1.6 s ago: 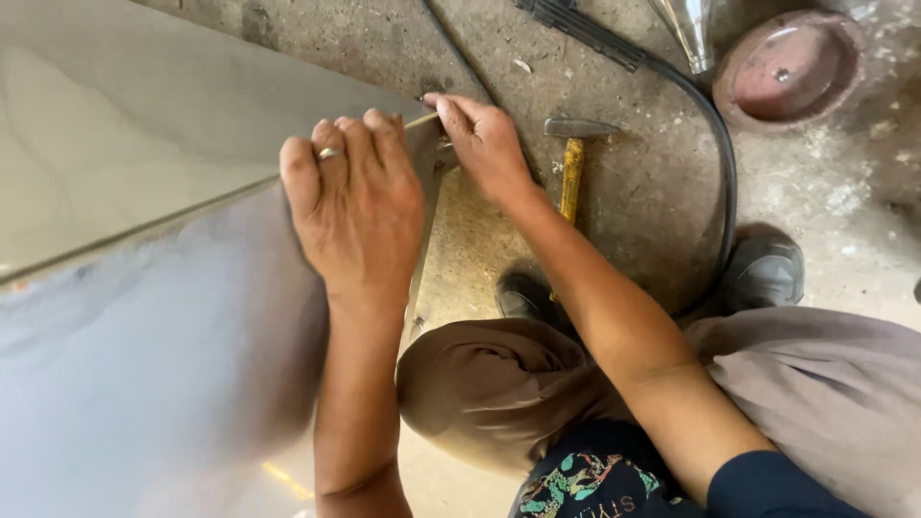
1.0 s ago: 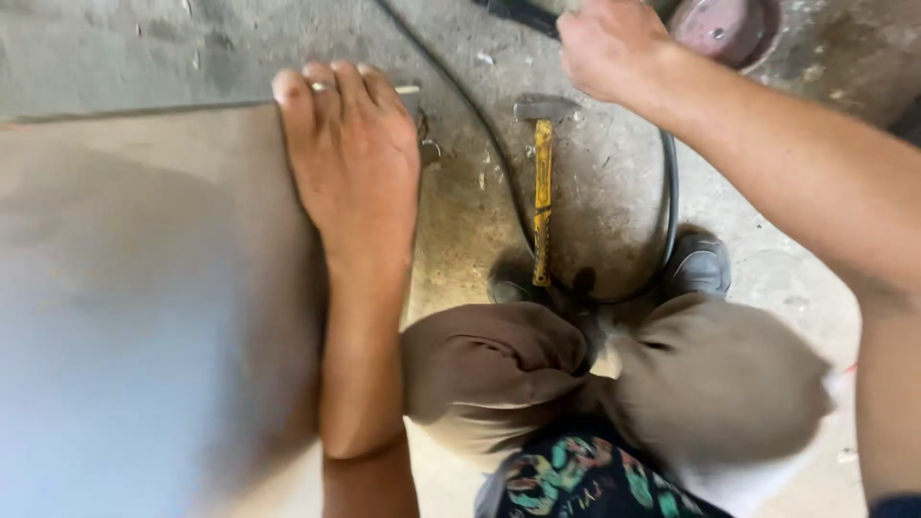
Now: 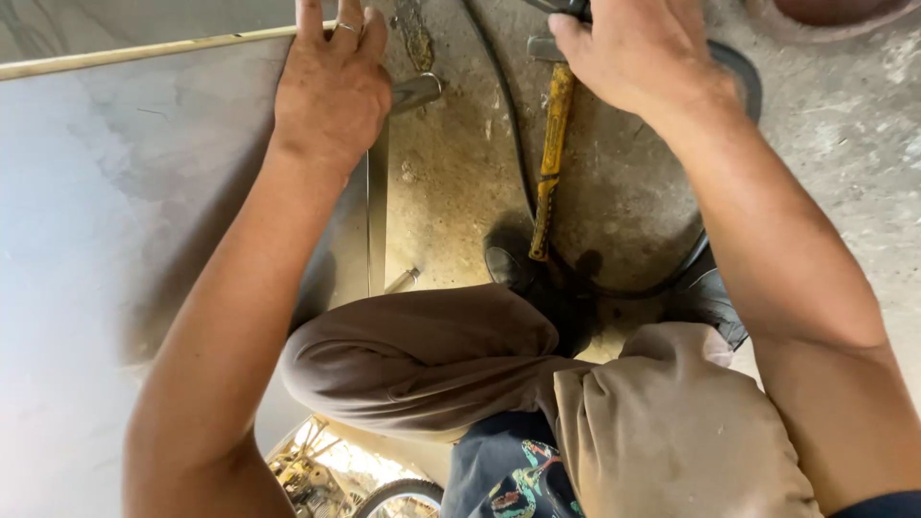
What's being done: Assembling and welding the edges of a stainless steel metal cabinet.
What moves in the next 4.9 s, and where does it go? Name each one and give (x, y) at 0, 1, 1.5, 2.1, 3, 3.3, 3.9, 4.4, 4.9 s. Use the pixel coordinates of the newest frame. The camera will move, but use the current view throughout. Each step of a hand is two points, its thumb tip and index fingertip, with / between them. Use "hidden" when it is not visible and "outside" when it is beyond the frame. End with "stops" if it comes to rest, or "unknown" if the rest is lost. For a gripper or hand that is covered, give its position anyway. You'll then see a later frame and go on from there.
yellow-handled hammer: (554, 144) (554, 144) (541, 141) (460, 129) (435, 126) (445, 140) (453, 135) (432, 134) (431, 137)
black welding electrode holder with cable: (573, 7) (641, 66) (648, 43) (643, 38) (517, 109) (511, 101) (511, 111) (489, 107) (478, 107)
left hand: (368, 89)/(359, 72) (374, 117)/(356, 106) (580, 103)/(542, 104) (424, 56)/(447, 87) (423, 65)/(433, 81) (443, 85)/(443, 88) (459, 83)/(461, 110) (444, 88)/(449, 106) (436, 99)/(438, 90)
right hand: (553, 30)/(582, 11) (635, 135)/(593, 135) (668, 118)/(628, 132) (642, 137)/(616, 129) (540, 186)/(525, 196) (539, 185)/(525, 194) (544, 184)/(530, 191) (509, 181)/(504, 194) (501, 183)/(500, 203)

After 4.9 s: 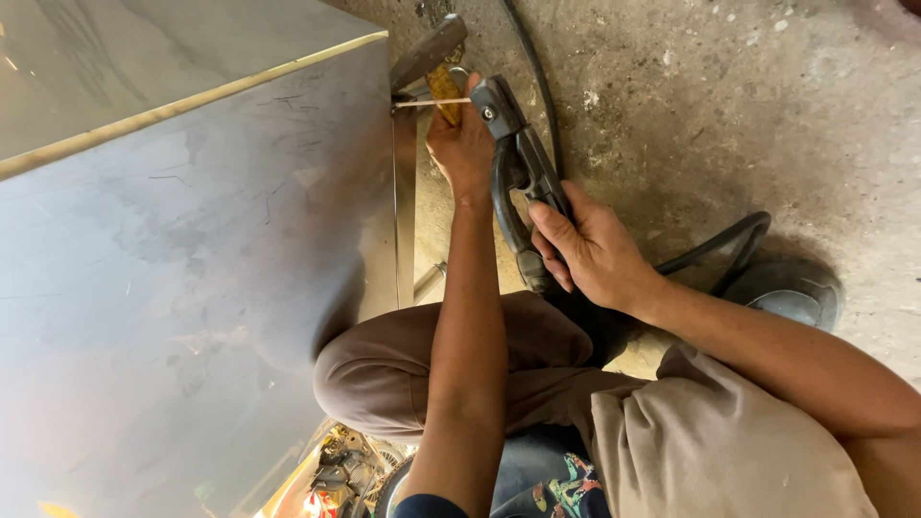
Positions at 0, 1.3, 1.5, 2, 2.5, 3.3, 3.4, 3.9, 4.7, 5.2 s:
yellow-handled hammer: (460, 132) (462, 137) (462, 135) (510, 150) (529, 140) (492, 154) (488, 180) (540, 174) (510, 92) (510, 92)
black welding electrode holder with cable: (524, 170) (526, 175) (539, 162) (710, 26) outside outside outside outside (647, 38) (591, 65)
left hand: (467, 91)/(469, 79) (473, 82)/(478, 94) (475, 77)/(482, 95) (527, 80)/(528, 116) (518, 81)/(542, 90) (510, 146)/(536, 149) (505, 146)/(530, 145) (554, 125)/(568, 133) (327, 15)/(330, 28) (317, 46)/(323, 69)
right hand: (542, 209)/(539, 226) (551, 208)/(544, 222) (561, 198)/(552, 215) (676, 18)/(696, 4) (581, 179)/(599, 112) (547, 134)/(520, 128) (544, 147)/(515, 139) (573, 182)/(556, 139) (766, 44)/outside (625, 168)/(657, 69)

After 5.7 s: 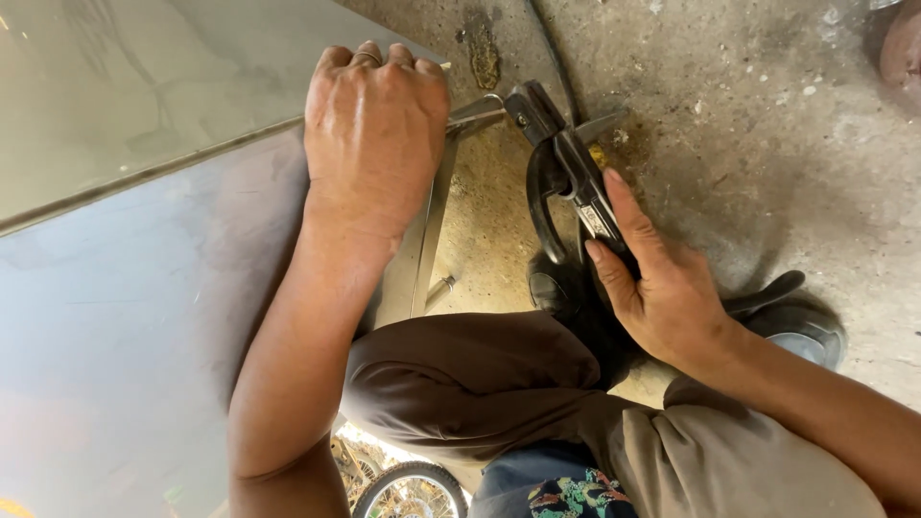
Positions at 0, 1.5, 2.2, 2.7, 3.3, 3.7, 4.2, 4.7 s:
black welding electrode holder with cable: (573, 176) (574, 174) (568, 174) (598, 170) (649, 205) (644, 198) (636, 192) (635, 192)
left hand: (410, 80)/(407, 95) (416, 74)/(407, 98) (406, 82)/(407, 97) (406, 88)/(407, 99) (410, 59)/(404, 78) (404, 62)/(401, 75) stops
right hand: (593, 249)/(617, 173) (594, 252)/(618, 176) (591, 250)/(612, 172) (608, 246)/(644, 168) (608, 236)/(604, 234) (590, 213)/(573, 233) stops

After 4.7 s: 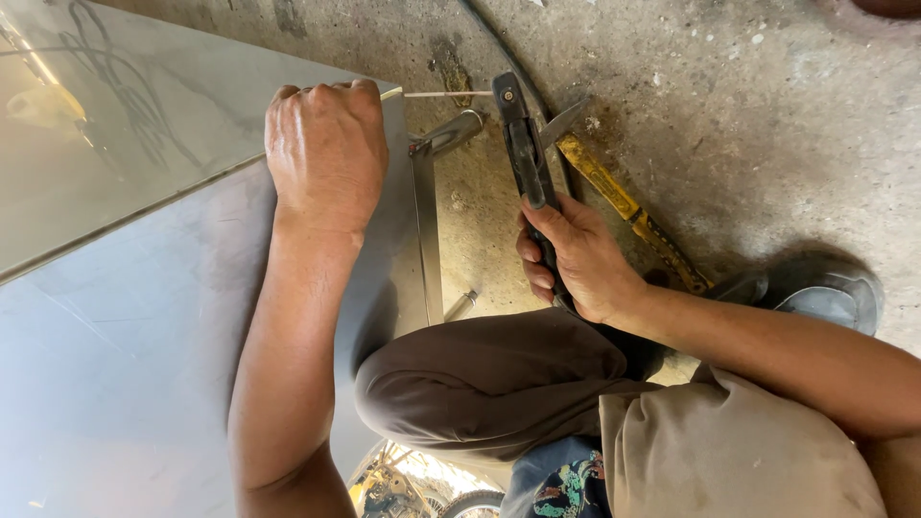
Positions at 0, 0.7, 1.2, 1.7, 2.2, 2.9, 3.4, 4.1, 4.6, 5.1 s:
yellow-handled hammer: (623, 201) (623, 201) (623, 201) (623, 201) (623, 201) (571, 210) (530, 193) (525, 222) (623, 171) (643, 190)
black welding electrode holder with cable: (531, 173) (529, 170) (536, 158) (617, 77) (670, 41) (670, 41) hidden hidden hidden (692, 67)
left hand: (350, 109)/(355, 118) (355, 112)/(361, 121) (354, 90)/(355, 118) (375, 88)/(362, 118) (379, 99)/(385, 110) (369, 71)/(370, 84) (357, 72)/(356, 88) (363, 80)/(361, 103) (404, 142)/(395, 125) (518, 239)/(507, 215)
right hand: (535, 201)/(528, 226) (534, 204)/(528, 226) (540, 194)/(530, 219) (587, 115)/(609, 131) (670, 70)/outside (522, 200)/(519, 184) (498, 187)/(492, 159) (495, 217)/(488, 192) (620, 167)/(645, 137) (681, 65)/(715, 34)

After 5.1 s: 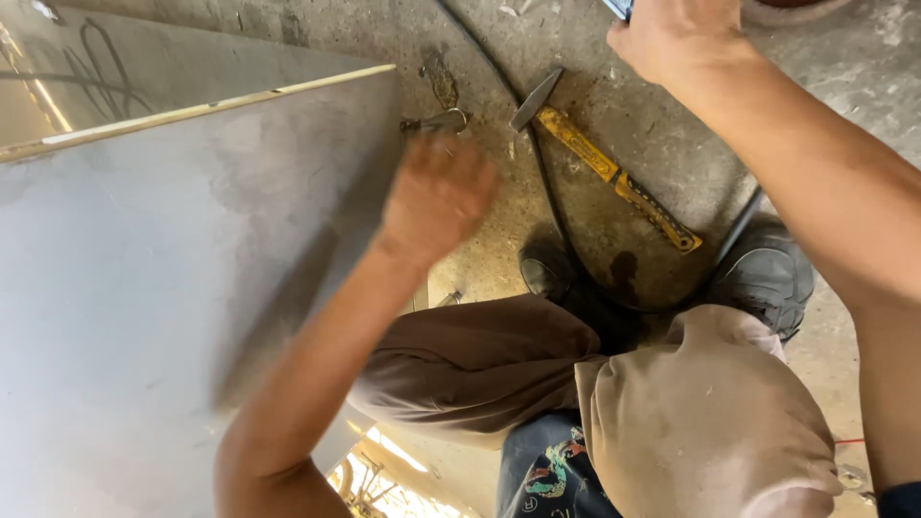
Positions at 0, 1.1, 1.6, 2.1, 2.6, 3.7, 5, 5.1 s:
yellow-handled hammer: (609, 171) (609, 171) (609, 171) (609, 171) (609, 171) (609, 171) (505, 168) (500, 165)
black welding electrode holder with cable: (622, 9) (496, 144) (494, 142) (497, 142) (491, 141) (500, 134) (506, 240) (507, 237)
left hand: (488, 186)/(477, 165) (501, 184)/(485, 158) (499, 181)/(484, 158) (501, 182)/(484, 156) (497, 181)/(482, 156) (506, 185)/(494, 169) (522, 281)/(492, 276) (521, 282)/(491, 278)
right hand: (623, 32)/(649, 8) (500, 168)/(499, 208) (497, 165)/(497, 205) (499, 171)/(497, 203) (496, 165)/(495, 202) (505, 171)/(502, 196) (467, 143)/(469, 144) (462, 151)/(464, 145)

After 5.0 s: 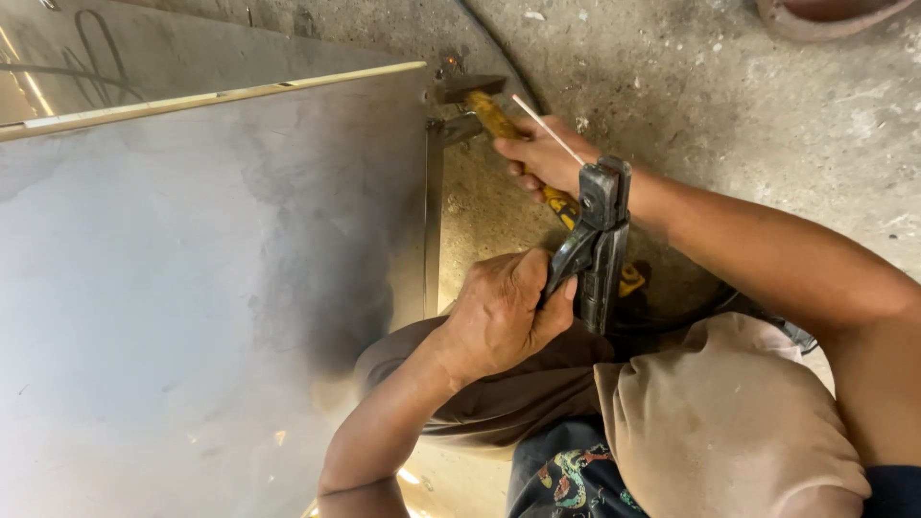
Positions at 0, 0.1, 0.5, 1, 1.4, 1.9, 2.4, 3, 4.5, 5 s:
yellow-handled hammer: (535, 173) (531, 169) (534, 169) (537, 184) (538, 188) (596, 136) (596, 136) (596, 136) (596, 136) hidden
black welding electrode holder with cable: (596, 242) (595, 240) (595, 239) (598, 239) (596, 242) (578, 219) (557, 160) (573, 12) hidden hidden
left hand: (575, 288)/(543, 282) (574, 288)/(541, 284) (572, 287)/(538, 286) (578, 288)/(542, 286) (575, 283)/(540, 282) (552, 238)/(529, 237) (522, 208)/(489, 219) (435, 88)/(425, 78) (77, 293)/outside (207, 268)/(37, 215)
right hand: (500, 146)/(499, 147) (494, 153)/(493, 148) (497, 151)/(504, 157) (496, 160)/(498, 165) (494, 161)/(504, 169) (594, 158)/(546, 167) (547, 188)/(544, 183) (589, 54)/outside (295, 9)/outside (231, 196)/(127, 94)

